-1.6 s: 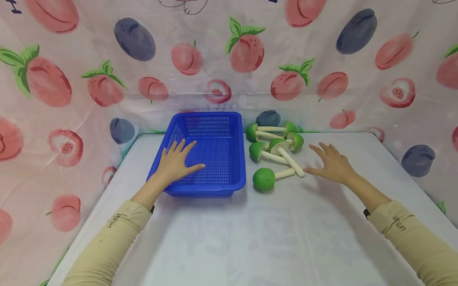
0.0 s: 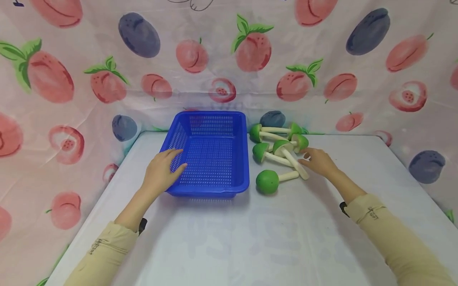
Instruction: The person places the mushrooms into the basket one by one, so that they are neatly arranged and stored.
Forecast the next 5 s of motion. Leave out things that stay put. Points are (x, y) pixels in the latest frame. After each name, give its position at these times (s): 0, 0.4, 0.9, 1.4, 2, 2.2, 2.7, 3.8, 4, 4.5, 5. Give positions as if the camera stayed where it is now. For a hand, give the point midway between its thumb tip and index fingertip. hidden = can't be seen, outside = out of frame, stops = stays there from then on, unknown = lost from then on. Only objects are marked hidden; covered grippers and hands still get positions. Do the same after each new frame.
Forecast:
green-capped toy mushroom: (288, 156) (288, 156) (288, 155) (287, 154) (289, 153) (289, 151) (288, 142) (262, 124) (256, 122) (237, 119) (216, 114)
right hand: (300, 157) (297, 157) (293, 156) (293, 160) (295, 158) (297, 156) (296, 149) (272, 128) (267, 126) (250, 123) (227, 118)

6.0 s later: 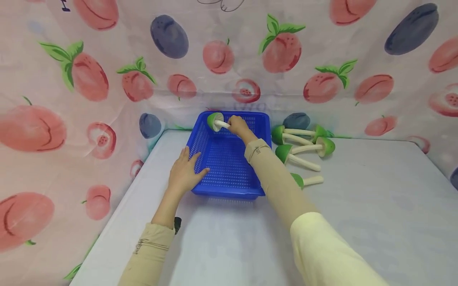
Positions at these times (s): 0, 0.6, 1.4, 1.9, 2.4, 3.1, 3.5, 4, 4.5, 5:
green-capped toy mushroom: (221, 123) (221, 135) stops
green-capped toy mushroom: (303, 182) (303, 182) (303, 182) (303, 182) (303, 182) (303, 182) (303, 182) (303, 182) (296, 186) (294, 186)
right hand: (230, 128) (229, 136) (229, 125) (228, 107) (241, 97) (281, 129) (289, 155) (286, 175) (282, 183) (283, 187)

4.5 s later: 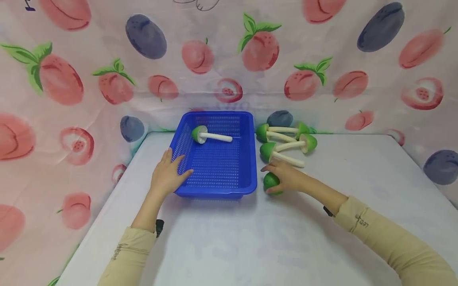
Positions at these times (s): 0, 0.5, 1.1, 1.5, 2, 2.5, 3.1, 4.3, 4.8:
green-capped toy mushroom: (275, 183) (273, 183) (280, 179) (282, 171) (283, 162) (287, 156) (287, 151) (274, 132) (253, 129)
right hand: (265, 181) (267, 185) (273, 183) (278, 174) (278, 163) (282, 157) (291, 153) (281, 134) (258, 130)

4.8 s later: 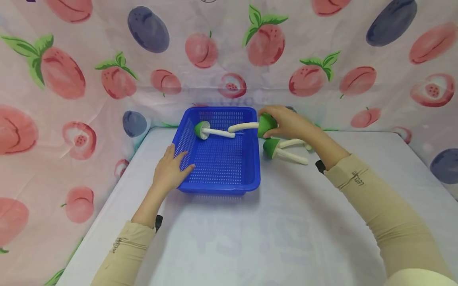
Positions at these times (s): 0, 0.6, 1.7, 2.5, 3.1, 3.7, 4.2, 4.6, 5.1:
green-capped toy mushroom: (258, 126) (238, 123) (228, 136) (230, 135) stops
right hand: (262, 127) (242, 124) (234, 136) (237, 134) (236, 132) (234, 129) (236, 121) (237, 126) (248, 122)

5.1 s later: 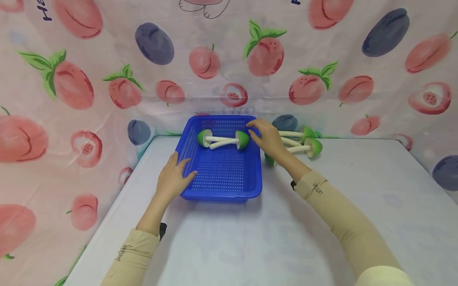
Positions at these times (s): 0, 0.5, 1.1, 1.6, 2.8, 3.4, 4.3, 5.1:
green-capped toy mushroom: (273, 159) (273, 159) (273, 159) (273, 159) (279, 159) (280, 152) (264, 122) (232, 108)
right hand: (249, 129) (257, 138) (268, 150) (280, 151) (283, 160) (282, 151) (266, 124) (235, 111)

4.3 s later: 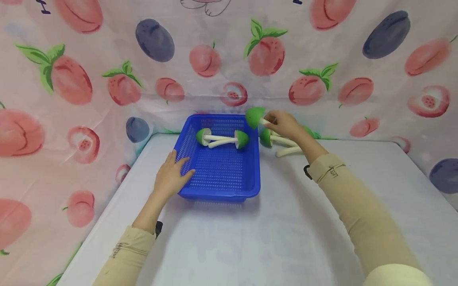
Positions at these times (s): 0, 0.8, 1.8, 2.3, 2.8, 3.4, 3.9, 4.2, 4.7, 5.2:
green-capped toy mushroom: (264, 122) (233, 107) (199, 118) (198, 129) (198, 132) (200, 141) (206, 149) stops
right hand: (265, 124) (234, 110) (201, 118) (199, 130) (199, 132) (202, 144) (208, 151) (209, 152) (209, 150) (204, 141)

